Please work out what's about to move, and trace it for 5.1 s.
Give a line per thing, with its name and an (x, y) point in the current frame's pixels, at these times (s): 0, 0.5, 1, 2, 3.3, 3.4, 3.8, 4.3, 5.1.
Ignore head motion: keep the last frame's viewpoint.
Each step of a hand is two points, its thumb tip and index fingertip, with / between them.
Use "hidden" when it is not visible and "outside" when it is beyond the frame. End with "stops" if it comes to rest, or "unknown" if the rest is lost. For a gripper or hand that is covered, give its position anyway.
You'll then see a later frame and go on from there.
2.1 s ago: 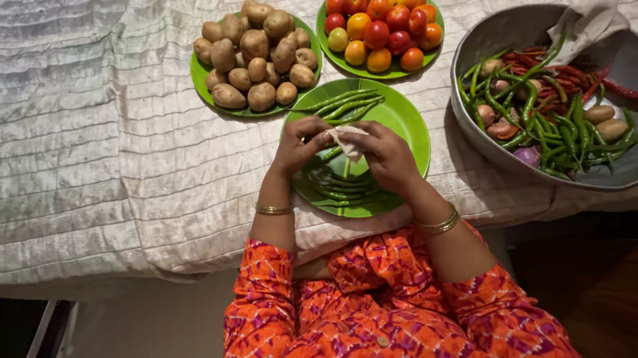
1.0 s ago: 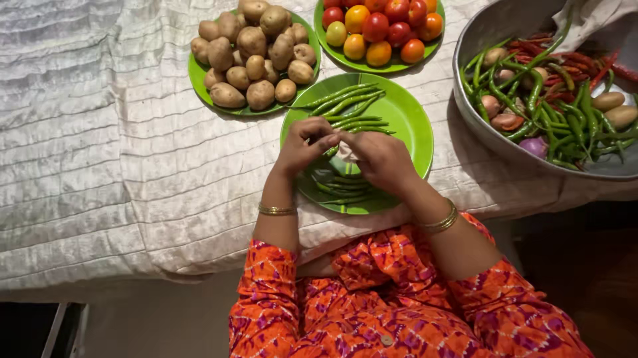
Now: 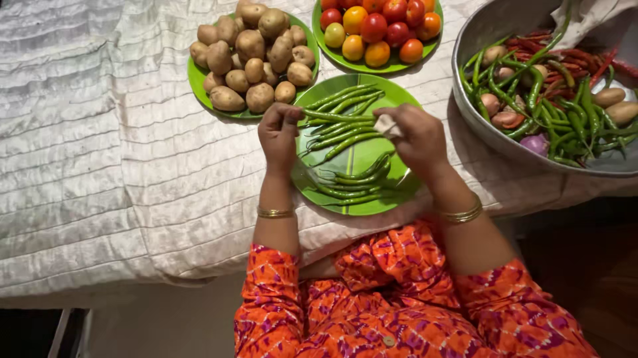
small white wiping cloth: (387, 125) (438, 101) (363, 139) (357, 141) (385, 101) (385, 102) (397, 97) (495, 62) (471, 79)
long green chili: (341, 117) (352, 121) (348, 169) (342, 132) (345, 107) (345, 108) (352, 106) stops
left hand: (295, 109)/(300, 114) (309, 121)/(311, 119) (315, 140)/(316, 133) (322, 124)/(313, 120) (314, 115)/(304, 113) (315, 117)/(304, 115) (313, 113)/(303, 108) stops
right hand: (384, 129)/(376, 112) (438, 89)/(435, 87) (375, 122)/(351, 118) (353, 140)/(348, 154) (380, 107)/(381, 96) (383, 108)/(380, 99) (399, 102)/(395, 83) (494, 86)/(502, 45) (481, 94)/(476, 75)

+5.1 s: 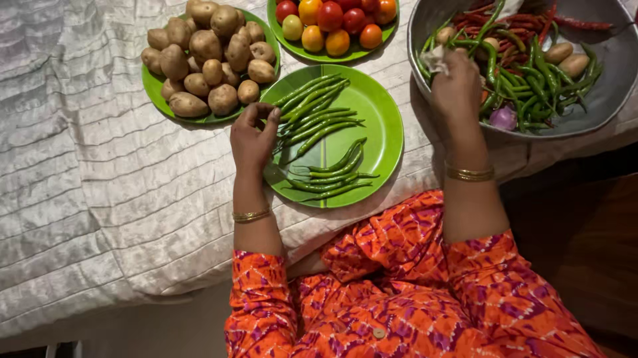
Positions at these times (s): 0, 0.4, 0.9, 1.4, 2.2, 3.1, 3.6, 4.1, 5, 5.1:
small white wiping cloth: (436, 60) (449, 60) (364, 113) (380, 94) (313, 147) (325, 133) (336, 122) (344, 121) (357, 108) (357, 107)
curved green chili: hidden (424, 50) (335, 131) (327, 98) (308, 144) (309, 135) (307, 123) (305, 117) (319, 111) (317, 110)
left hand: (278, 111)/(272, 112) (278, 110)/(271, 107) (331, 168)/(326, 135) (303, 138)/(308, 135) (312, 149)/(308, 153) (301, 144)/(296, 144) (289, 137)/(285, 133) (278, 135)/(277, 129) (295, 143)/(292, 133) (290, 136)/(288, 128)
right hand: (448, 73)/(440, 55) (455, 55)/(458, 29) (353, 119)/(352, 91) (379, 93)/(373, 82) (319, 154)/(304, 140) (320, 139)/(319, 127) (331, 127)/(329, 121) (335, 124)/(335, 121) (348, 109)/(350, 105) (350, 111)/(351, 110)

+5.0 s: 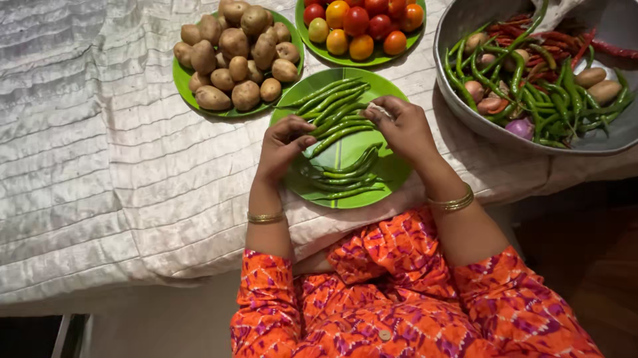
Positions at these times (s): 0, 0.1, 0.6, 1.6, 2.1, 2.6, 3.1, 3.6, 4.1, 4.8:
small white wiping cloth: (377, 110) (377, 110) (380, 112) (386, 106) (332, 142) (346, 134) (352, 127) (367, 119) (388, 103) (384, 108)
curved green chili: (339, 111) (337, 110) (335, 102) (314, 111) (326, 143) (325, 130) (320, 114) (329, 110) (338, 105) (344, 117)
left hand: (313, 141)/(310, 132) (308, 135)/(307, 126) (301, 129)/(297, 120) (288, 118)/(298, 115) (325, 148)/(323, 146) (313, 135)/(312, 131) (293, 123)/(292, 116) (301, 125)/(301, 119) (305, 125)/(302, 126) (314, 126)/(313, 121)
right hand: (368, 111)/(370, 107) (370, 113)/(371, 112) (368, 109)/(372, 125) (386, 106)/(381, 119) (334, 150)/(324, 133) (340, 142)/(335, 135) (345, 133)/(341, 134) (355, 121)/(354, 123) (373, 104)/(376, 102) (381, 112)/(381, 101)

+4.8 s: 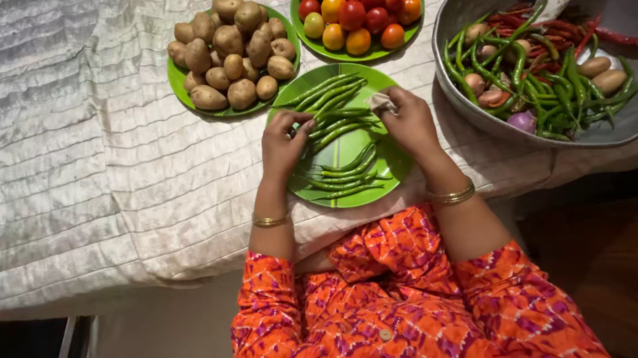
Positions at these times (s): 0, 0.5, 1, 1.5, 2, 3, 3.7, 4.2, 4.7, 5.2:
small white wiping cloth: (382, 102) (356, 119) (440, 59) (454, 85) (449, 74) (366, 121) (393, 97) (326, 138) (330, 132) (350, 120)
long light-green chili: (456, 74) (456, 74) (458, 74) (461, 74) (463, 74) (327, 120) (352, 146) (319, 141) (321, 133) (318, 116)
left hand: (312, 123)/(310, 118) (313, 124)/(311, 118) (316, 124)/(313, 119) (315, 124)/(314, 118) (316, 125)/(313, 119) (314, 131)/(317, 119) (316, 140)/(321, 131) (319, 145)/(319, 139) (315, 135)/(316, 128) (293, 123)/(289, 116)
right hand: (379, 107)/(379, 96) (368, 124)/(359, 115) (450, 73)/(443, 49) (460, 89)/(462, 90) (443, 82)/(457, 84) (346, 129)/(345, 120) (429, 76)/(391, 67) (335, 144)/(324, 123) (334, 141)/(338, 139) (353, 124)/(360, 129)

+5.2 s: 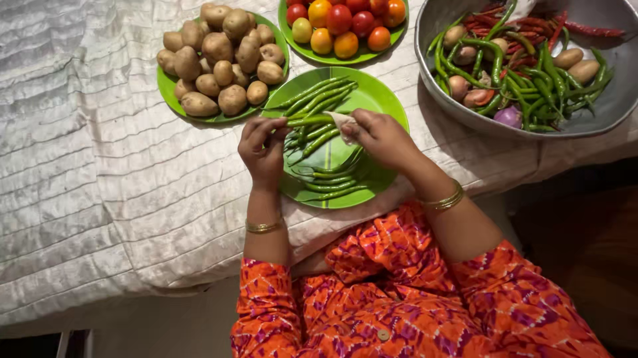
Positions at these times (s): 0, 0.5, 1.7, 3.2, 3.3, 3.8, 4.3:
small white wiping cloth: (343, 123) (356, 104) (395, 89) (390, 90) (424, 60) (514, 46) (459, 77)
long light-green chili: (311, 120) (319, 111) (306, 108) (315, 100) stops
left hand: (287, 128)/(283, 121) (283, 127)/(283, 121) (277, 116)/(275, 127) (281, 114)/(276, 134) (280, 114)/(276, 128) (275, 115)/(268, 107) (272, 119)/(268, 108)
right hand: (346, 127)/(353, 132) (365, 112)/(365, 100) (401, 76)/(399, 99) (397, 79)/(398, 93) (416, 73)/(417, 76) (514, 52)/(526, 44) (463, 85)/(466, 81)

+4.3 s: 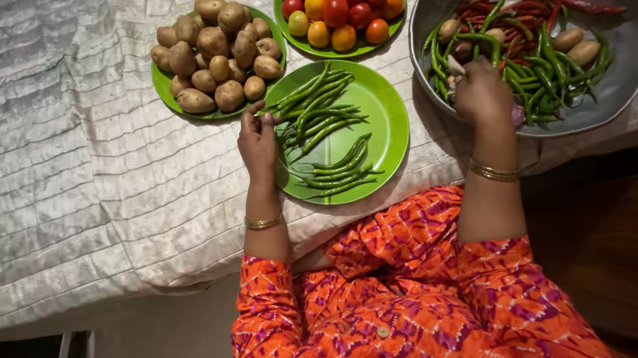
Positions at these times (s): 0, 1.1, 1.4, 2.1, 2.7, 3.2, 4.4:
small white wiping cloth: (456, 69) (464, 46) (451, 61) (436, 64) (311, 144) (326, 129) (298, 148)
dark green chili: hidden hidden hidden (450, 53) (306, 129) (298, 127) (304, 139)
left hand: (267, 115)/(263, 104) (272, 115)/(268, 108) (271, 115)/(267, 108) (272, 114)/(269, 109) (312, 142)/(307, 118) (297, 129)/(297, 126) (315, 151)/(308, 133)
right hand: (460, 78)/(463, 74) (471, 66)/(472, 55) (453, 75)/(456, 67) (437, 71)/(444, 68) (326, 147)/(312, 133) (335, 133)/(331, 122) (322, 153)/(300, 137)

